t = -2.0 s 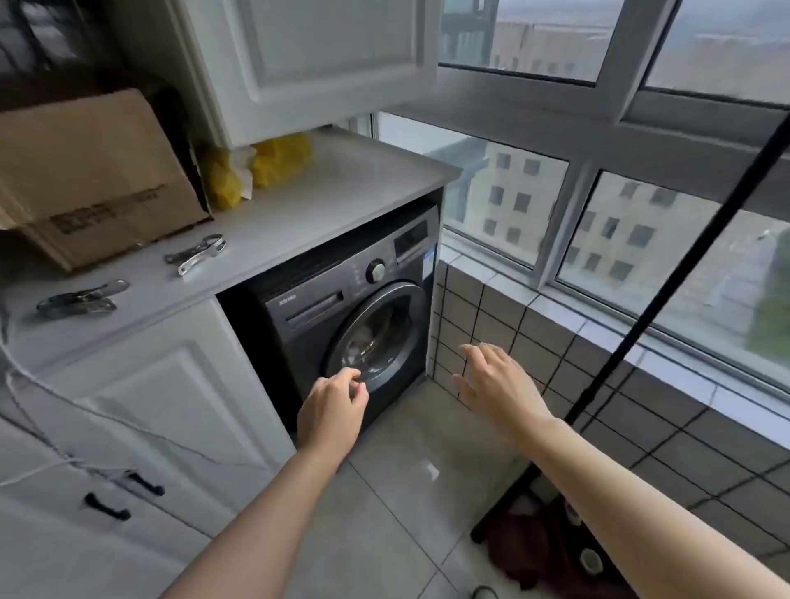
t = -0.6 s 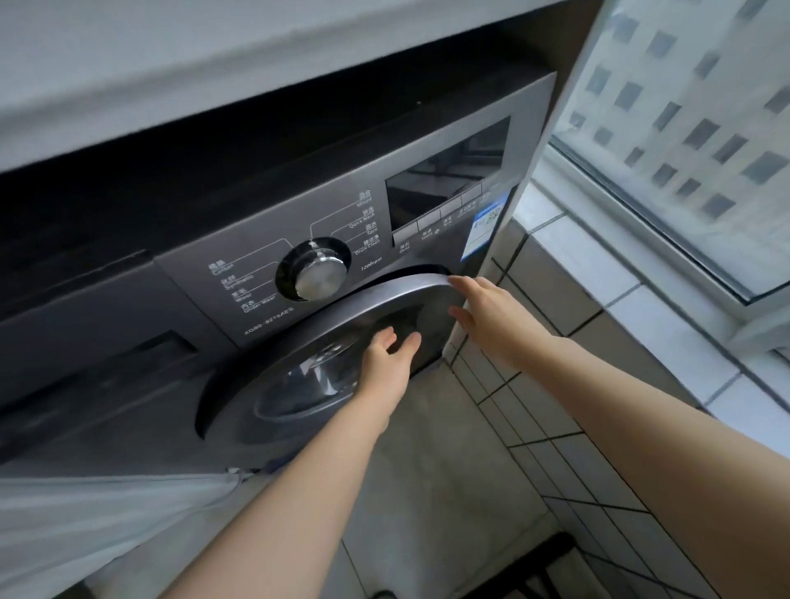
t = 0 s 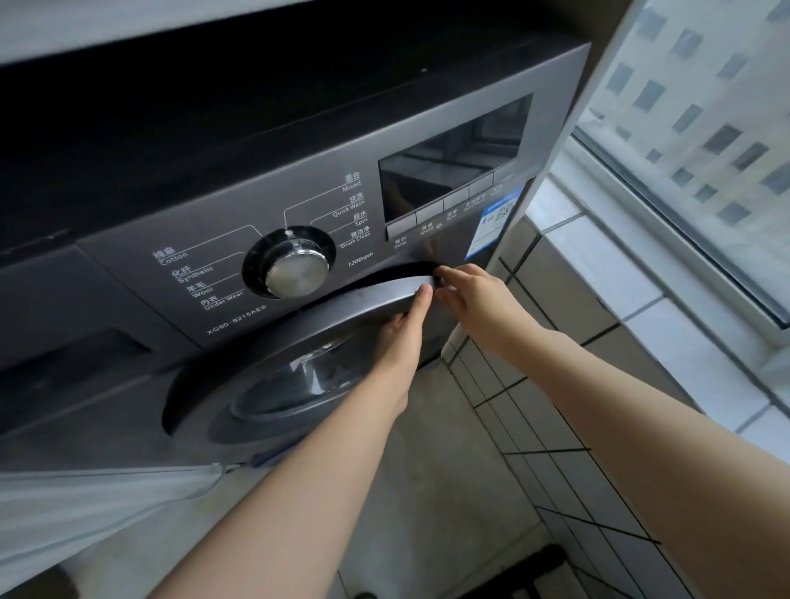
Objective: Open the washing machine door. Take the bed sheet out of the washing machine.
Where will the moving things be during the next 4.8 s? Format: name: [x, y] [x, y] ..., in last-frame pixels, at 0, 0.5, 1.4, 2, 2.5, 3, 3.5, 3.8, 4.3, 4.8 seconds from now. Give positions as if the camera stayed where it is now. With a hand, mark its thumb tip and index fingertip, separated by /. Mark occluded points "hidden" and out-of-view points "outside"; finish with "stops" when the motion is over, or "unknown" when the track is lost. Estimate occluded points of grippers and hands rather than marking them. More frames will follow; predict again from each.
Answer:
round washing machine door: [309, 373] [326, 399] [320, 521] [270, 552] [224, 541] [123, 595] stops
pink bed sheet with navy trim: hidden [295, 333] [295, 333] [295, 333] [295, 333] [295, 333] [295, 333] [295, 333] [295, 333] [288, 316]
left hand: [430, 281]/[419, 297] [463, 371]/[452, 376] outside outside outside outside [256, 565]/[255, 532] [299, 465]/[300, 429] [276, 371]/[274, 338] [274, 359]/[275, 347]
right hand: [438, 289]/[433, 267] [470, 373]/[471, 350] outside outside outside outside [398, 504]/[391, 496] [386, 423]/[383, 401] [319, 379]/[326, 346] [313, 372]/[320, 332]

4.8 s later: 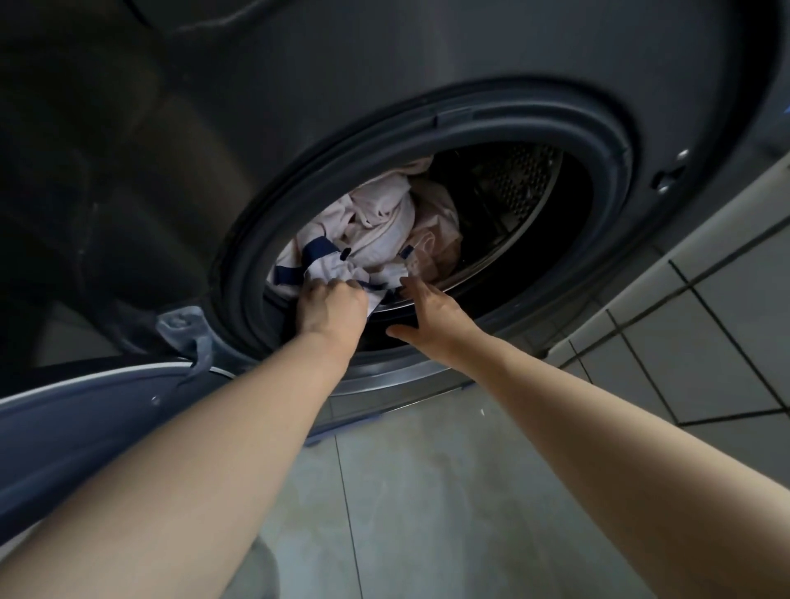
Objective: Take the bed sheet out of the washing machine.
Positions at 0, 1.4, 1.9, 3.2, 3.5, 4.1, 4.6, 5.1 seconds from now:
pink bed sheet with navy trim: [364, 235] [363, 302] [376, 334] [362, 401] [384, 419] [375, 511] [362, 514] [325, 561]
left hand: [334, 295]/[338, 281] [379, 380]/[382, 379] [360, 434]/[380, 418] [343, 551]/[352, 463] [349, 576]/[367, 466] [405, 547]/[364, 504] outside/[349, 570] [303, 579]/[367, 582]
right hand: [386, 328]/[404, 274] [405, 288]/[390, 287] [476, 440]/[447, 427] [403, 424]/[389, 469] [448, 426]/[469, 427] outside [429, 494]/[428, 508] outside

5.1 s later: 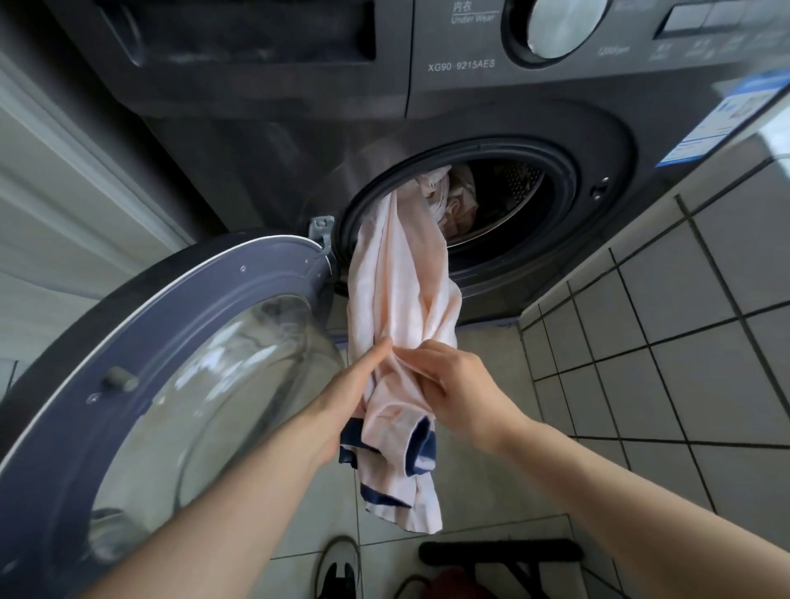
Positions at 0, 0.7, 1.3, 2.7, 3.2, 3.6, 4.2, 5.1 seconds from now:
pink bed sheet with navy trim: [401, 324] [398, 354] [406, 355] [392, 375] [368, 411] [347, 413] [370, 410] [360, 393]
left hand: [380, 346]/[400, 367] [406, 417]/[381, 362] [386, 449]/[379, 474] [413, 411]/[371, 367] [372, 462]/[339, 387] [308, 489]/[292, 436] [301, 512]/[353, 451] [281, 456]/[300, 424]
right hand: [418, 372]/[389, 350] [456, 312]/[402, 356] [412, 387]/[412, 354] [433, 437]/[400, 338] [400, 449]/[346, 368] [379, 405]/[364, 391] [413, 400]/[394, 378] [423, 364]/[358, 334]

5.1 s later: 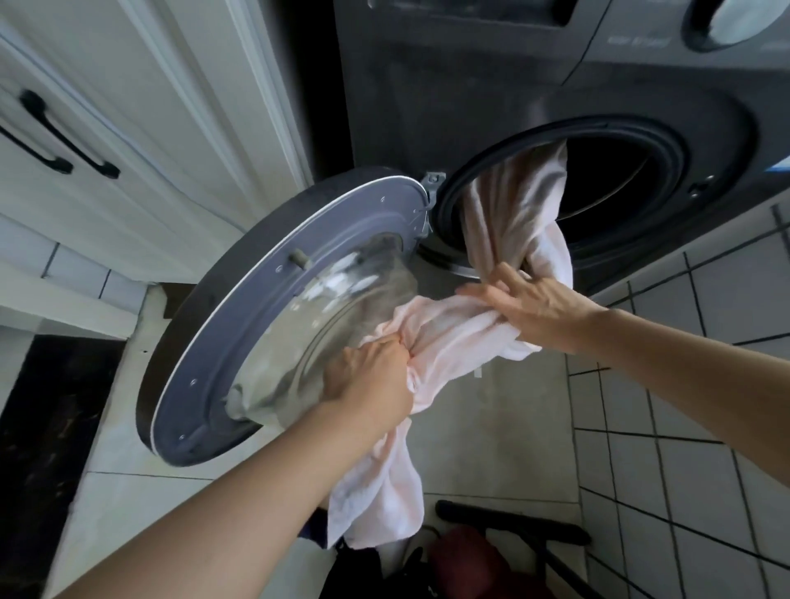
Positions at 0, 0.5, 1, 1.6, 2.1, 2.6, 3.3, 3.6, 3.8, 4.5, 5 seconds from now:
pink bed sheet with navy trim: [454, 331] [450, 342] [444, 344] [428, 331] [436, 330] [451, 337] [432, 361] [429, 363] [425, 369] [413, 359] [410, 345]
left hand: [386, 368]/[397, 349] [418, 386]/[433, 339] [425, 371]/[431, 312] [386, 372]/[394, 328] [373, 374]/[389, 314] [357, 394]/[370, 332] [358, 395]/[353, 323] [377, 424]/[362, 321] [408, 423]/[387, 309] [391, 374]/[391, 337] [341, 385]/[362, 348]
right hand: [510, 318]/[459, 280] [482, 344]/[448, 304] [443, 381]/[438, 318] [443, 352]/[426, 297] [483, 330]/[472, 300] [532, 303]/[472, 275] [495, 341]/[459, 302] [521, 336]/[491, 300] [483, 340]/[456, 312] [437, 378]/[415, 332] [430, 344]/[389, 280]

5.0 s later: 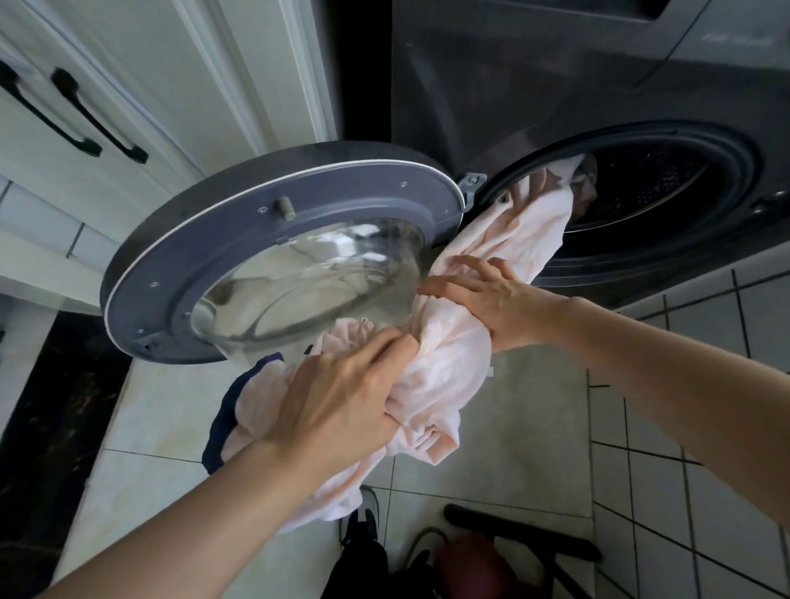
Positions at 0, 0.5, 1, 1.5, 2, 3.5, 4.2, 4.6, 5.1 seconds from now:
pink bed sheet with navy trim: [442, 358] [433, 349] [439, 327] [431, 365] [413, 347] [393, 312] [412, 332] [394, 368] [355, 378]
left hand: [370, 399]/[396, 363] [353, 381]/[389, 348] [395, 380]/[427, 346] [383, 387]/[413, 313] [391, 364]/[396, 285] [298, 377]/[319, 299] [279, 364]/[308, 298] [269, 385]/[288, 325] [281, 372]/[312, 309]
right hand: [459, 354]/[421, 285] [472, 320]/[443, 280] [522, 292]/[472, 238] [477, 322]/[427, 305] [417, 365]/[430, 310] [469, 300]/[458, 231] [544, 289]/[515, 235] [515, 332]/[491, 346] [422, 370]/[368, 356]

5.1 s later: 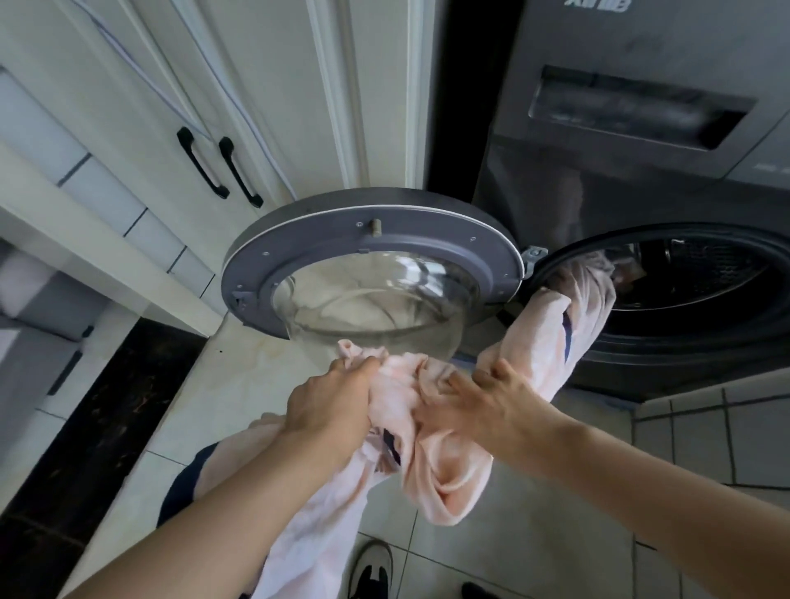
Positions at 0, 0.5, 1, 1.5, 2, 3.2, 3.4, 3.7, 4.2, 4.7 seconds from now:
pink bed sheet with navy trim: [413, 414] [429, 405] [439, 393] [436, 381] [426, 372] [458, 377] [470, 355] [524, 282] hidden hidden
left hand: [350, 396]/[383, 345] [420, 404]/[414, 322] [472, 431]/[422, 326] [426, 388]/[410, 350] [375, 393]/[367, 357] [375, 406]/[349, 348] [363, 396]/[333, 324] [348, 325]/[317, 212] unknown
right hand: [475, 417]/[428, 395] [461, 390]/[431, 339] [463, 386]/[450, 334] [457, 404]/[454, 335] [485, 400]/[476, 329] [616, 380]/[593, 348] [651, 367]/[633, 320] [779, 319]/[749, 204] unknown

